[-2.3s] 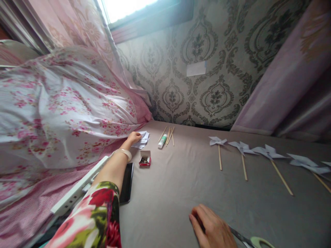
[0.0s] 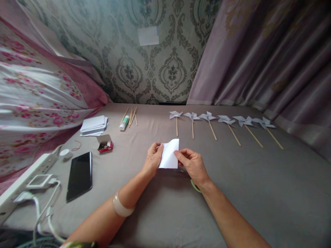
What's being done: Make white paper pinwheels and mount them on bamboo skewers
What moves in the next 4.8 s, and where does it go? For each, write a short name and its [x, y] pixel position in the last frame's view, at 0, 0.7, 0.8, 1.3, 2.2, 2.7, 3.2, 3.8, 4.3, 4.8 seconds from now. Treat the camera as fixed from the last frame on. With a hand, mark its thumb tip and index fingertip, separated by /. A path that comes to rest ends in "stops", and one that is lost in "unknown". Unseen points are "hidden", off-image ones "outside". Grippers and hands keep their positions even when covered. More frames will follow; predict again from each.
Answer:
white paper square: [169, 154] [179, 149] [178, 150] [178, 158] [177, 154] [174, 150] [170, 145] [168, 147] stops
white paper square: [169, 154] [179, 149] [178, 150] [178, 158] [177, 154] [174, 150] [170, 145] [168, 147] stops
left hand: [167, 144]/[164, 146] [175, 152]/[179, 153] [175, 152]/[179, 151] [180, 157]/[181, 152] [172, 149]/[175, 152] [172, 150]/[173, 153] [171, 149]/[171, 152] [172, 151]/[170, 152] stops
right hand: [174, 151]/[175, 157] [174, 154]/[173, 156] [175, 153]/[175, 153] [178, 151]/[179, 153] [173, 158]/[178, 155] [176, 161]/[177, 156] [175, 159]/[173, 154] [173, 160]/[171, 156] [175, 157]/[172, 156] [178, 156]/[172, 159]

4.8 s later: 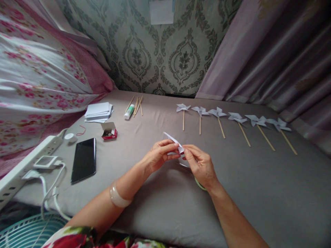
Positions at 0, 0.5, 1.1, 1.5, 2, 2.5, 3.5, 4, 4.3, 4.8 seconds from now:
white paper square: [175, 143] [176, 145] [171, 148] [174, 159] [174, 160] [177, 159] [174, 152] [171, 158] [173, 156] [188, 140]
white paper square: [175, 143] [176, 145] [171, 148] [174, 159] [174, 160] [177, 159] [155, 127] [114, 116] [95, 111] [95, 111]
left hand: [180, 146]/[178, 146] [183, 149]/[180, 150] [170, 135]/[168, 132] [180, 144]/[178, 146] [180, 144]/[178, 146] [181, 148]/[181, 148] [146, 115]/[143, 122] unknown
right hand: [185, 150]/[178, 153] [183, 151]/[179, 152] [186, 148]/[182, 147] [185, 148]/[179, 139] [183, 152]/[177, 140] [185, 150]/[182, 144] [187, 156]/[182, 154] [182, 152]/[178, 146] [186, 146]/[183, 144] [199, 140]/[197, 140]

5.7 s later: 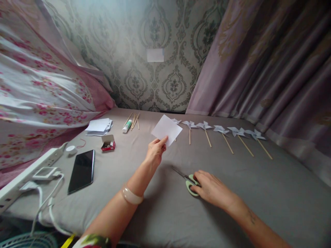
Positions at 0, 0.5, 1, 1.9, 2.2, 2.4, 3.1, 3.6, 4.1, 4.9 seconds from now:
white paper square: [167, 130] [156, 131] [158, 134] [163, 137] [164, 137] [164, 137] [164, 137] [165, 137] [167, 137] [168, 139]
scissors with pale green handles: [188, 180] [187, 149] [181, 158] [172, 164] stops
left hand: [170, 136]/[164, 140] [163, 140]/[160, 142] [165, 141]/[160, 145] [169, 144]/[164, 147] [169, 145]/[164, 148] [168, 145]/[165, 147] [168, 145]/[166, 147] [168, 146]/[166, 148] [170, 147]/[169, 149] [172, 147]/[170, 149]
right hand: [193, 186]/[195, 186] [184, 159]/[184, 160] [175, 159]/[178, 169] [171, 169]/[174, 175] [171, 170]/[176, 175] [171, 170]/[177, 175] [170, 169]/[178, 175] stops

